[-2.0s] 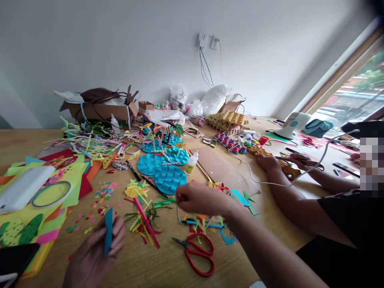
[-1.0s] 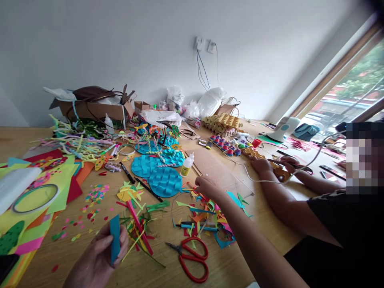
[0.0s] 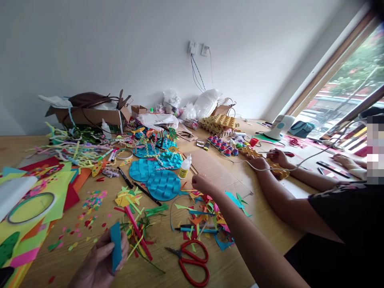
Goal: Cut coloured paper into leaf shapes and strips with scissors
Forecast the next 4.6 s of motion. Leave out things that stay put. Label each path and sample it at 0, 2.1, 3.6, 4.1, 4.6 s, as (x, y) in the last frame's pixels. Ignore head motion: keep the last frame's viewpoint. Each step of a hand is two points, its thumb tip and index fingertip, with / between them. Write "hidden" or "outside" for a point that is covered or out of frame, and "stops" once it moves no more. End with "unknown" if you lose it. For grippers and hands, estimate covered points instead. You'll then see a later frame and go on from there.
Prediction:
blue paper piece: (116, 246) (100, 244) (120, 246) stops
red-handled scissors: (189, 259) (189, 259) (189, 259) (189, 259) (202, 239)
left hand: (118, 242)/(120, 238) (102, 241)/(95, 244) (121, 245)/(123, 242) (123, 249)/(121, 242) (123, 248)/(122, 236)
right hand: (190, 185)/(190, 182) (142, 231)/(139, 225) (192, 204)/(187, 201) (192, 203)/(185, 199) unknown

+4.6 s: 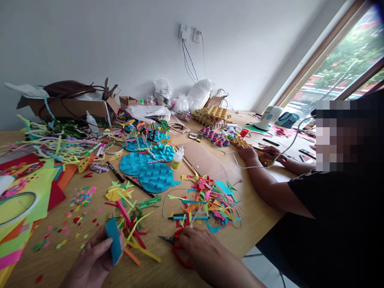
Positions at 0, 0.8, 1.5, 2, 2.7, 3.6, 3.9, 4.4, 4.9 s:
blue paper piece: (114, 240) (121, 237) (122, 237) (126, 226) (121, 210) (142, 205) (139, 206) (141, 208) (124, 202)
red-handled scissors: (194, 229) (209, 204) (215, 183) (177, 220) (143, 227) (166, 209) (165, 207) (161, 206) (171, 203)
left hand: (114, 241)/(114, 229) (125, 237)/(125, 235) (126, 237)/(125, 238) (130, 228)/(129, 223) (130, 216)/(130, 222) (145, 212)/(149, 216) (141, 211)/(145, 213) (143, 213)/(145, 214) (134, 208)/(134, 211)

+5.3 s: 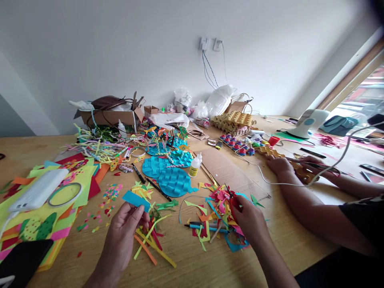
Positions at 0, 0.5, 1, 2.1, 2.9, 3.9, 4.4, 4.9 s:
blue paper piece: (136, 201) (150, 205) (155, 208) (150, 204) (150, 204) (153, 211) (152, 215) (153, 219)
red-handled scissors: (235, 205) (197, 217) (175, 215) (170, 246) stops
left hand: (146, 207)/(145, 210) (157, 213)/(156, 218) (162, 216)/(162, 219) (157, 211)/(159, 213) (157, 211)/(161, 209) (158, 213)/(162, 212) (155, 211)/(159, 211) (157, 215)/(161, 217)
right hand: (229, 202)/(229, 202) (184, 215)/(185, 212) (162, 217)/(168, 215) (160, 236)/(166, 250) (160, 233)/(167, 250) (159, 234)/(167, 251) (157, 235)/(163, 252) (157, 235)/(162, 252)

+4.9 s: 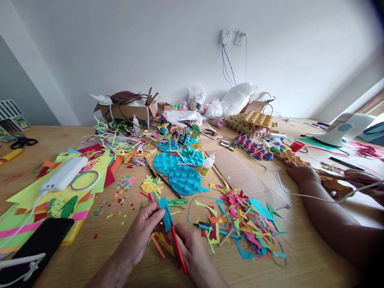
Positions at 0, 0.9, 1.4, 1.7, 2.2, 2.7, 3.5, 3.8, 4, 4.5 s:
blue paper piece: (165, 214) (167, 217) (162, 218) (164, 220) (164, 213) (154, 198) (158, 201) (158, 201) (159, 202) (159, 205)
red-handled scissors: (177, 242) (177, 241) (179, 239) (180, 228) (182, 223) (175, 251) (175, 247) stops
left hand: (169, 210)/(172, 213) (171, 216)/(173, 223) (166, 215)/(166, 221) (169, 217)/(167, 227) (168, 220)/(167, 229) (160, 207)/(161, 212) (166, 210)/(164, 215) (167, 210)/(167, 214) stops
right hand: (168, 230)/(172, 247) (169, 228)/(171, 245) (169, 230)/(173, 243) (166, 231)/(173, 227) (167, 224)/(174, 220) (166, 241)/(172, 252) (167, 234)/(173, 250) stops

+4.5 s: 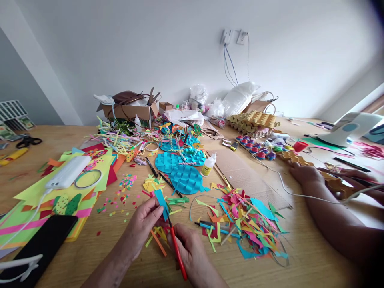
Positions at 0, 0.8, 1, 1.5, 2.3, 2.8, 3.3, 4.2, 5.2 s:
blue paper piece: (161, 203) (161, 205) (163, 208) (163, 209) (165, 213) (166, 216) (166, 217) (162, 217) (154, 199)
red-handled scissors: (176, 244) (175, 243) (176, 244) (175, 243) (175, 243) (175, 243) (175, 242) (178, 226) (174, 251)
left hand: (169, 207)/(169, 211) (166, 207)/(164, 214) (168, 209)/(166, 216) (167, 209)/(168, 214) (169, 210)/(172, 214) (170, 213)/(173, 217) (169, 216)/(171, 224) (165, 213)/(163, 225) (162, 207)/(159, 214)
right hand: (169, 233)/(175, 249) (168, 232)/(175, 248) (168, 232)/(173, 248) (168, 231)/(173, 247) (168, 231)/(172, 247) (168, 231)/(173, 246) (167, 229)/(172, 245) (165, 232)/(172, 225) (167, 239)/(170, 253)

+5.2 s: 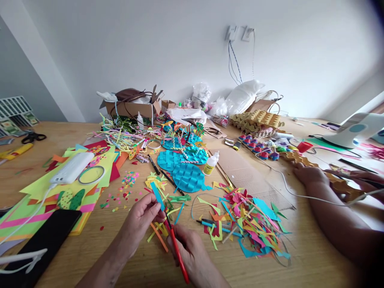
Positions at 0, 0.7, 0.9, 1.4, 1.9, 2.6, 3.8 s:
blue paper piece: (157, 196) (160, 198) (161, 198) (160, 199) (162, 202) (161, 204) (163, 209)

